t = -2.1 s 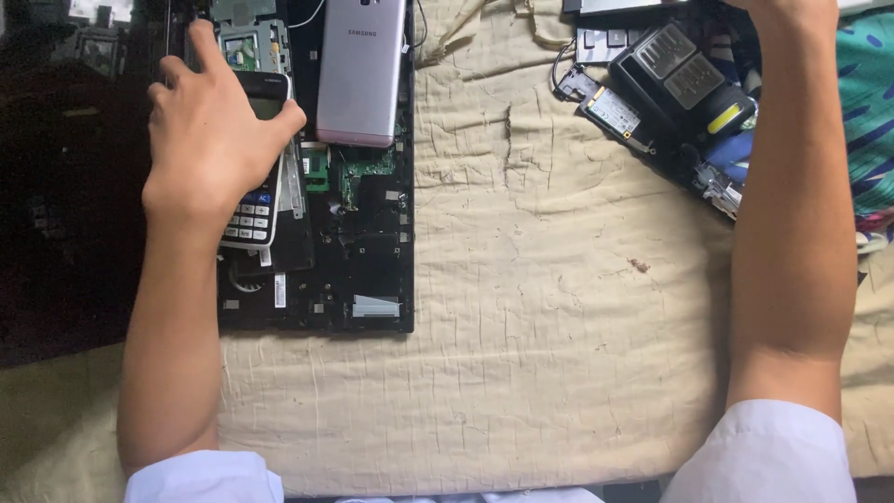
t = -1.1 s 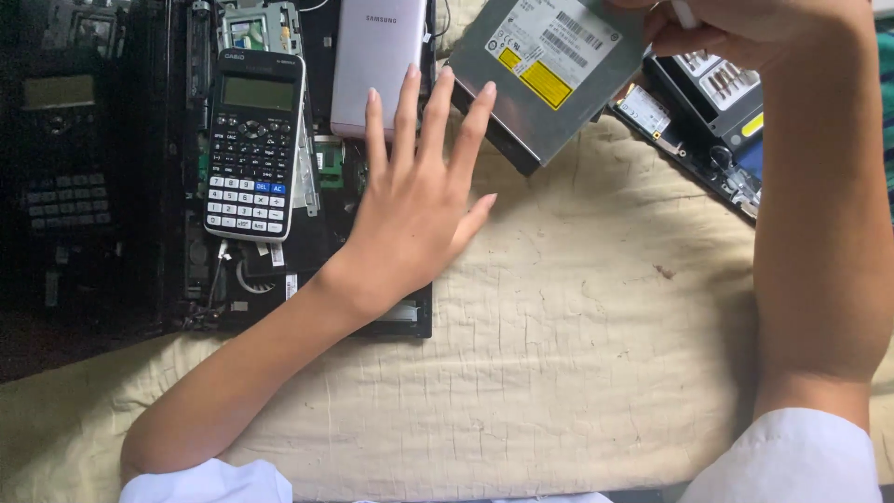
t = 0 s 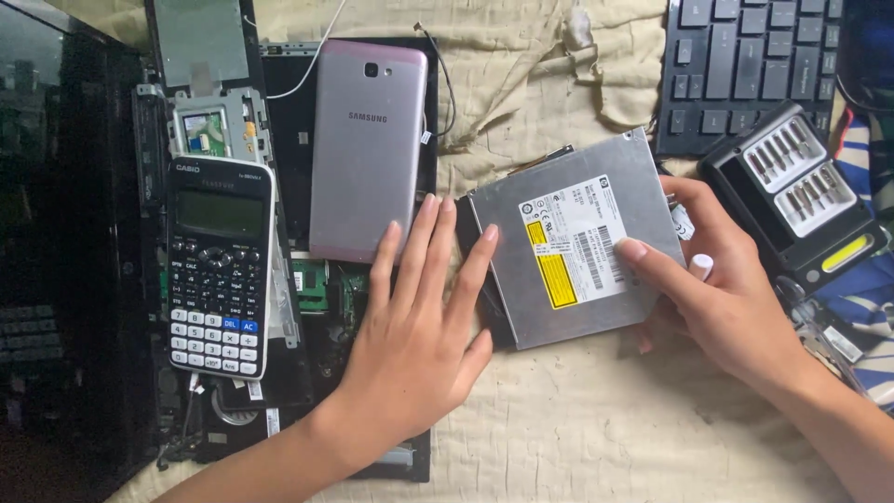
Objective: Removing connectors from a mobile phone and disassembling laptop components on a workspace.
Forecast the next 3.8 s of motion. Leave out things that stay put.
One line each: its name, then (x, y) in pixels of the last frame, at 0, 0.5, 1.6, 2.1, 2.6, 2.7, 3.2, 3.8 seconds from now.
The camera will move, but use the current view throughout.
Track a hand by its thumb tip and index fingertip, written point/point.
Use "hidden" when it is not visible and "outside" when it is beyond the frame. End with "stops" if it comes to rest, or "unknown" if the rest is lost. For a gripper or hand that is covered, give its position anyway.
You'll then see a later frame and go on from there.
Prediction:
silver laptop optical drive: (573, 243) (574, 242) (569, 244) (564, 250) (567, 270) (571, 275) (569, 278) (565, 279)
small white-handled screwdriver: (698, 268) (698, 269) (696, 269) (688, 274) (682, 282) (679, 283) (679, 290) (675, 295)
left hand: (491, 326)/(495, 231) (491, 322)/(494, 226) (491, 324)/(496, 228) (487, 333)/(494, 244) (482, 341)/(507, 269) (481, 345)/(508, 276) (478, 349)/(512, 281) (532, 384)/(511, 274)
right hand: (625, 248)/(633, 200) (627, 247)/(639, 202) (626, 248)/(635, 199) (619, 254)/(628, 208) (619, 274)/(634, 233) (617, 276)/(633, 239) (622, 280)/(642, 250) (614, 279)/(640, 250)

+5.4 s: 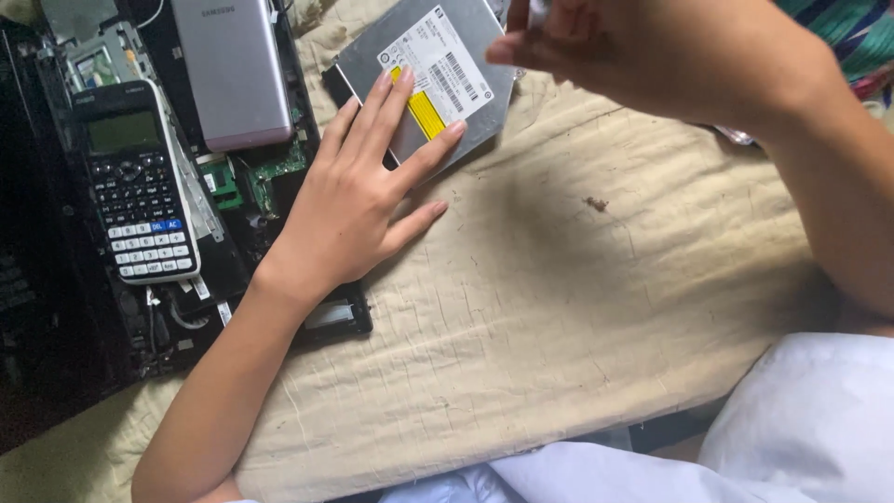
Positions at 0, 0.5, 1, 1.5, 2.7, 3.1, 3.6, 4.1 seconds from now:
small white-handled screwdriver: (536, 20) (554, 31) (541, 44) hidden hidden hidden (504, 83) hidden
left hand: (449, 201)/(461, 123) (426, 187)/(438, 118) (425, 185)/(434, 115) (419, 188)/(427, 127) (413, 196)/(417, 136) (411, 195)/(415, 135) stops
right hand: (503, 60)/(554, 53) (512, 50)/(537, 30) (507, 50)/(565, 54) (515, 59)/(481, 36) (490, 69)/(499, 63) (508, 66)/(464, 61) (515, 76)/(460, 57) (488, 72)/(487, 59)

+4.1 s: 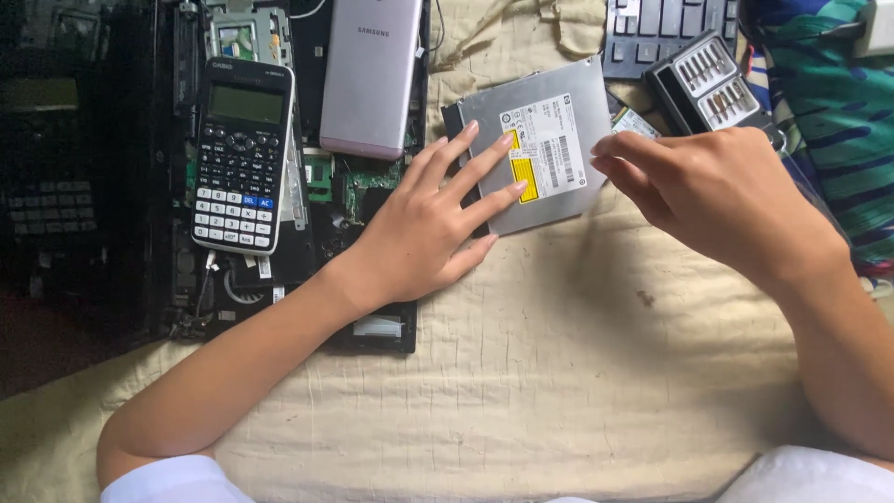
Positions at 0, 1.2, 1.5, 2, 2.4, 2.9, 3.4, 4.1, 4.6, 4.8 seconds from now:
silver laptop optical drive: (534, 148) (529, 157) (531, 158) (530, 167) (533, 150) (531, 149) (532, 147) (529, 146) (529, 150) (536, 152)
small white-handled screwdriver: hidden (626, 170) (639, 167) (639, 173) (626, 157) (629, 172) (640, 159) (643, 164) (637, 166) (635, 167)
left hand: (494, 240)/(519, 190) (494, 238)/(516, 192) (495, 237)/(515, 192) (493, 242)/(514, 195) (492, 242)/(515, 192) (490, 237)/(514, 183) (491, 233)/(515, 179) (488, 239)/(513, 184) (509, 243)/(517, 140) (526, 248)/(530, 95)
right hand: (607, 166)/(607, 154) (615, 167)/(603, 141) (608, 165)/(605, 142) (607, 161)/(605, 145) (616, 159)/(613, 145) (627, 168)/(606, 154) (621, 145)/(614, 139) (617, 152)/(591, 132) (610, 156)/(622, 165) (628, 161)/(591, 133)

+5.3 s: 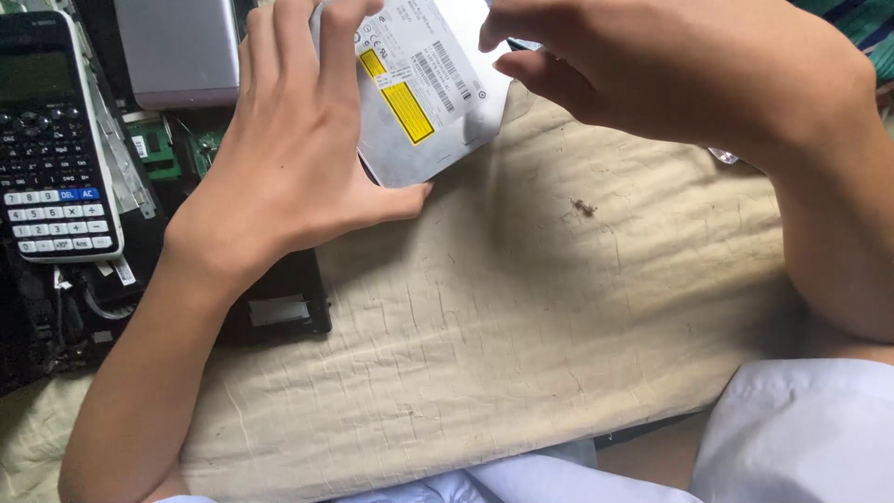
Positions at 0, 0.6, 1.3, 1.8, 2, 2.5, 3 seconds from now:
silver laptop optical drive: (408, 73) (417, 120) (408, 118) (411, 121) stops
left hand: (423, 188)/(368, 15) (433, 232)/(362, 88) (453, 233)/(377, 64) (451, 229)/(423, 93) stops
right hand: (520, 72)/(538, 63) (527, 93)/(498, 70) (493, 100)/(512, 97) (530, 125)/(479, 91) (502, 114)/(511, 97) (506, 114)/(499, 92) (543, 128)/(537, 113)

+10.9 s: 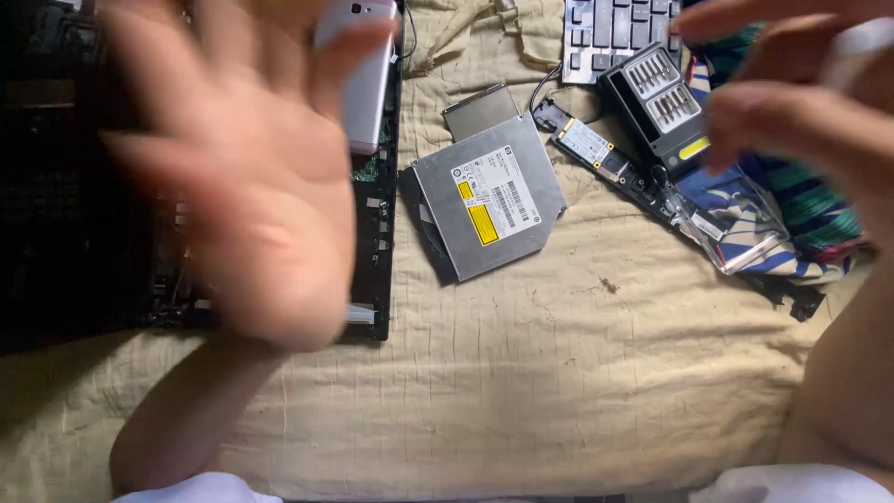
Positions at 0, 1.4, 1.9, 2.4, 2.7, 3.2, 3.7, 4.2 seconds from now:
left hand: (312, 158)/outside (533, 260)/(555, 200) (535, 259)/(556, 201) (536, 263)/(557, 203) (534, 262)/(556, 204) (534, 263)/(557, 206) (533, 266)/(562, 211) (532, 264)/(562, 213)
right hand: (656, 143)/(614, 95) (585, 214)/(613, 229) (584, 216)/(615, 227) (560, 221)/(589, 222) (565, 217)/(602, 224) (571, 217)/(608, 222) stops

